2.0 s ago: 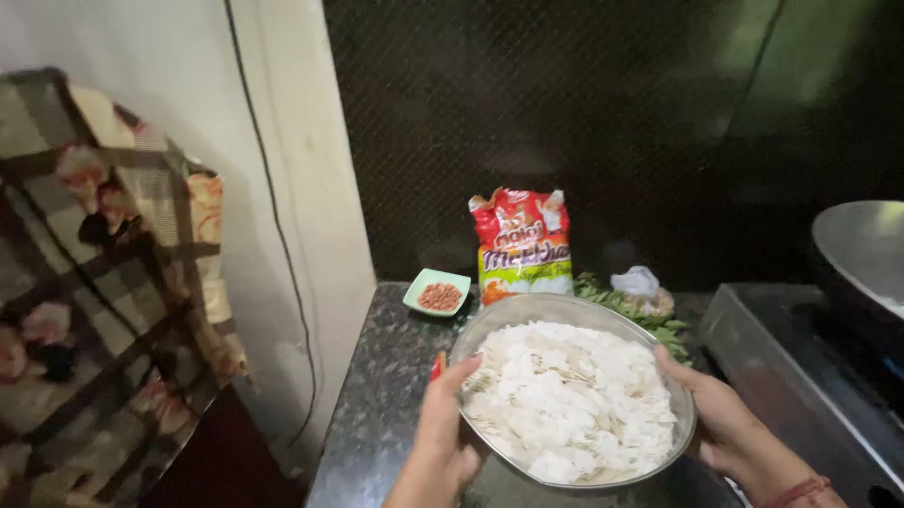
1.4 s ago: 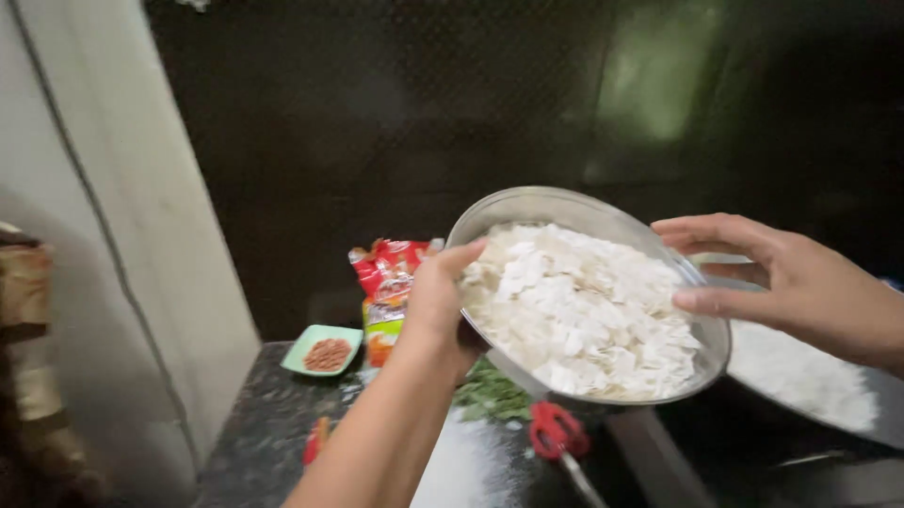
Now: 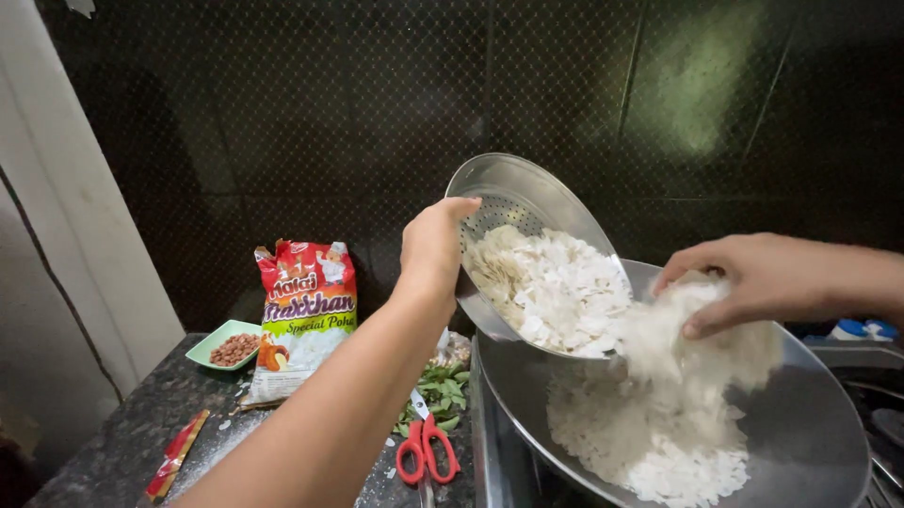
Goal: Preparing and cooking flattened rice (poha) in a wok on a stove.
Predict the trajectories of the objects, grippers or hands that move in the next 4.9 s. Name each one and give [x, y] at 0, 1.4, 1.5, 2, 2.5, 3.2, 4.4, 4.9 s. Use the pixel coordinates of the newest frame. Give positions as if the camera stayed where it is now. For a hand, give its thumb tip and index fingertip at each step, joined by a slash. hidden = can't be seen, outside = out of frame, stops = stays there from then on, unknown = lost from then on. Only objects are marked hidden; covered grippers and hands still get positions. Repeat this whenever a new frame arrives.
round steel sieve: [537, 258] [540, 255] [544, 262] [568, 268] [575, 262] [521, 285] [210, 381] [238, 451]
white flattened rice (poha): [621, 339] [625, 370] [631, 375] [649, 391] [652, 408] [662, 412] [625, 389] hidden
left hand: [471, 199]/[471, 213] [469, 207]/[467, 223] [472, 212]/[468, 227] [490, 218]/[484, 235] [497, 207]/[497, 232] [443, 233]/[466, 247] [240, 327]/[250, 337] [284, 422]/[291, 415]
right hand: [681, 341]/[665, 300] [597, 336]/[582, 275] [616, 333]/[598, 285] [584, 310]/[585, 237] [538, 323]/[512, 251] [684, 315]/[674, 294] [435, 347]/[431, 327] [430, 441]/[421, 419]

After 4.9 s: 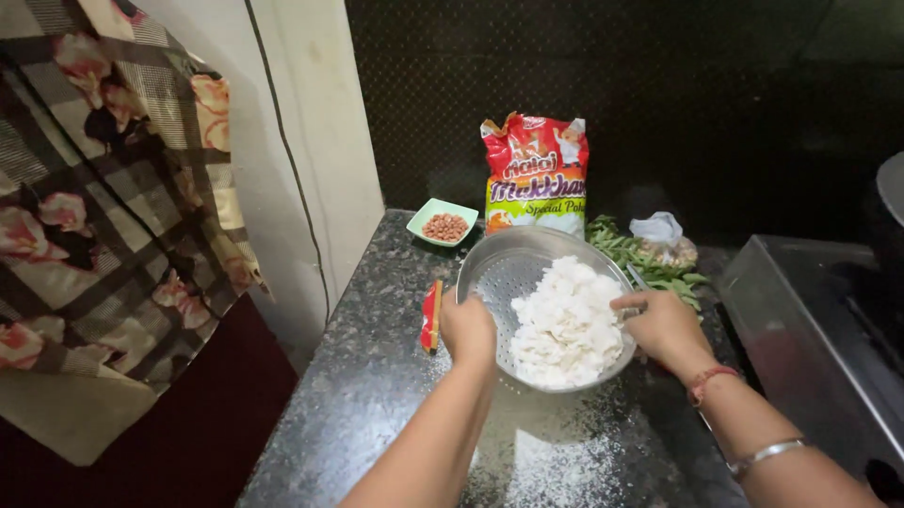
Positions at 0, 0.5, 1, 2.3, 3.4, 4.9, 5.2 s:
round steel sieve: [548, 308] [549, 335] [543, 339] stops
steel slotted spoon: [693, 404] [693, 392] [693, 382] [656, 315] [653, 309] outside outside
left hand: [472, 295]/[472, 289] [482, 316]/[456, 307] [534, 316]/[507, 282] [634, 266]/[623, 236] [604, 221]/[613, 235] [806, 69]/[807, 47] outside/[880, 67]
right hand: [631, 329]/[613, 308] [631, 342]/[622, 314] [692, 373]/[699, 353] [691, 336]/[692, 336] [672, 309]/[668, 316] outside outside

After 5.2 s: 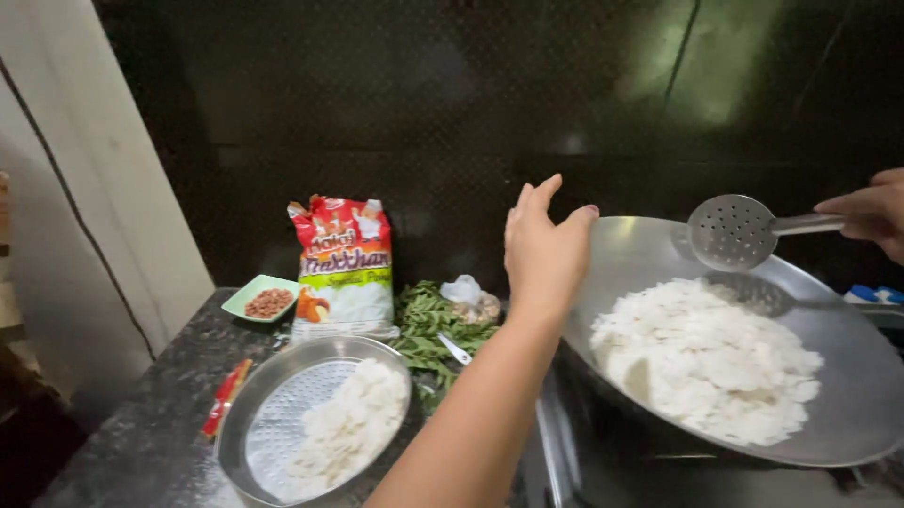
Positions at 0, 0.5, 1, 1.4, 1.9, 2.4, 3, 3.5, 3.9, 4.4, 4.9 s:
steel slotted spoon: [812, 224] [810, 312] [778, 286] [781, 283] [778, 272] [791, 343] [749, 331] [711, 283] [777, 242] [780, 305] [737, 312]
white flattened rice (poha): [706, 360] [707, 359] [695, 356] [677, 356] [670, 356] [648, 373] [627, 365] [632, 365] [647, 367] [661, 377] [661, 380]
left hand: [590, 210]/[554, 178] [601, 224]/[556, 189] [589, 234]/[546, 212] [575, 233]/[535, 219] [568, 233]/[528, 222] [573, 215]/[529, 224] [564, 220]/[532, 235] [552, 222]/[524, 243] [551, 222]/[523, 248] [548, 227]/[524, 253] [548, 229]/[523, 250]
right hand: [835, 229]/[819, 210] [827, 320]/[806, 313] [791, 289]/[802, 303] [806, 285]/[808, 303] [805, 274]/[796, 270] [827, 350]/[800, 341] [759, 335]/[764, 353] [736, 277]/[716, 271] [806, 258]/[770, 245] [769, 327]/[751, 328] [748, 313]/[769, 330]

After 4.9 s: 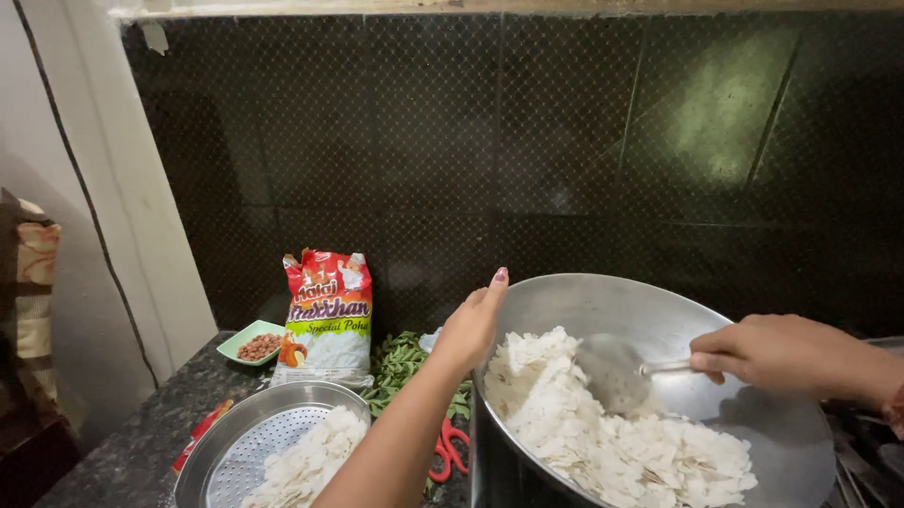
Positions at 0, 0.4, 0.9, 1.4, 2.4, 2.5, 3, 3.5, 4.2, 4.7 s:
steel slotted spoon: [689, 365] [744, 323] [711, 411] [707, 348] [756, 382] [749, 353] [740, 336] [721, 373] [792, 347] [685, 396]
white flattened rice (poha): [607, 430] [611, 422] [585, 413] [595, 412] [621, 401] [621, 405] [625, 411] [612, 424] [603, 417] [582, 405]
right hand: [697, 367]/[723, 386] [742, 322]/[754, 319] [729, 419]/[727, 423] [731, 350]/[741, 373] [783, 402]/[758, 390] [783, 374]/[747, 367] [749, 348]/[719, 330] [705, 388]/[709, 387] [809, 352]/[786, 348] [704, 407]/[697, 407]

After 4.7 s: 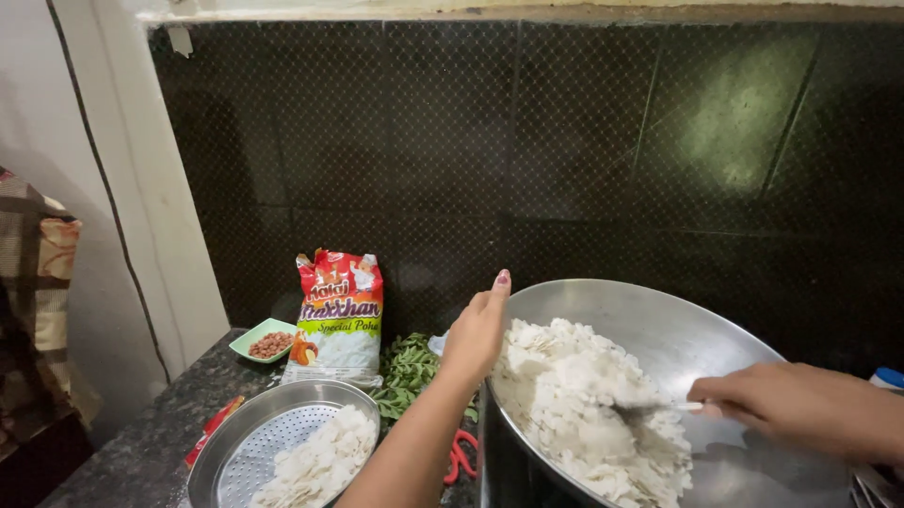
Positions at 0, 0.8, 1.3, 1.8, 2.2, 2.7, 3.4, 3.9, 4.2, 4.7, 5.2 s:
steel slotted spoon: [695, 406] [777, 440] [712, 390] [716, 379] [711, 274] [716, 329] [701, 329] [757, 367] [709, 391] [798, 367] [699, 408]
white flattened rice (poha): [590, 412] [600, 407] [610, 395] [618, 406] [618, 400] [613, 409] [612, 408] [593, 407] [580, 403] [589, 407] [578, 390]
left hand: [500, 277]/[497, 299] [504, 277]/[501, 301] [503, 278]/[505, 302] [497, 274]/[499, 299] [537, 255]/[537, 273] [567, 251]/[561, 268] [558, 265]/[550, 280] [556, 264]/[547, 278] [555, 264]/[547, 281] [541, 254]/[533, 273] [529, 265]/[522, 281]
right hand: [715, 418]/[707, 418] [814, 451]/[783, 442] [739, 393]/[741, 408] [752, 380]/[739, 376] [742, 282]/[700, 271] [699, 349]/[682, 344] [704, 327]/[727, 352] [776, 372]/[759, 367] [725, 394]/[729, 408] [811, 361]/[811, 362] [697, 423]/[699, 432]

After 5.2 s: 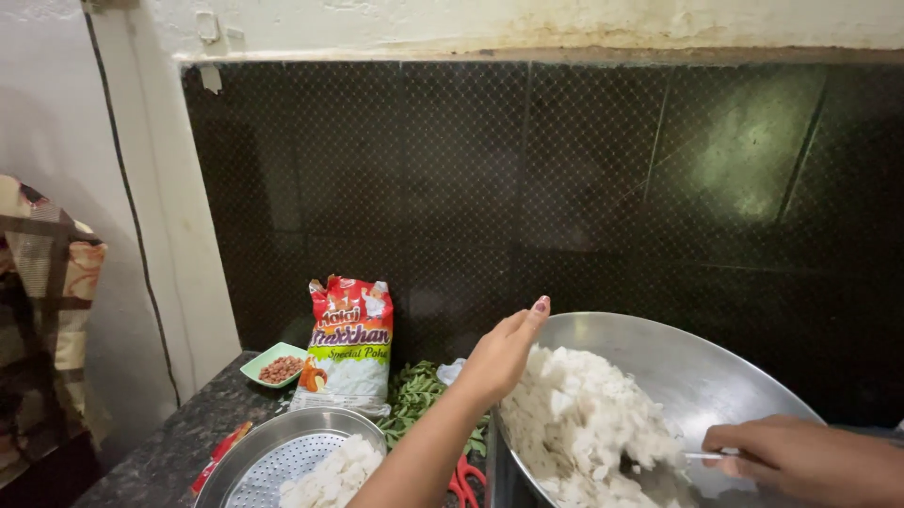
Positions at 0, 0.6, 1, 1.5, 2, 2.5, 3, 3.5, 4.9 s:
steel slotted spoon: [718, 456] [733, 414] [720, 303] [586, 312] [712, 282] [783, 368] [806, 446] [731, 423] [767, 407]
white flattened rice (poha): [590, 430] [606, 432] [609, 425] [628, 433] [630, 442] [644, 464] [650, 467] [643, 450] [631, 447]
left hand: [541, 303]/[533, 317] [536, 304]/[535, 321] [530, 304]/[531, 320] [500, 302]/[509, 328] [485, 308]/[497, 330] [511, 314]/[522, 329] [530, 321]/[534, 317] [521, 312]/[522, 314] [525, 317]/[526, 320]
right hand: [716, 472]/[718, 481] [761, 409]/[758, 409] [731, 315]/[702, 308] [594, 326]/[580, 335] [726, 282]/[708, 293] [800, 384]/[771, 363] [775, 459]/[760, 448] [745, 427]/[753, 452] [784, 409]/[783, 425]

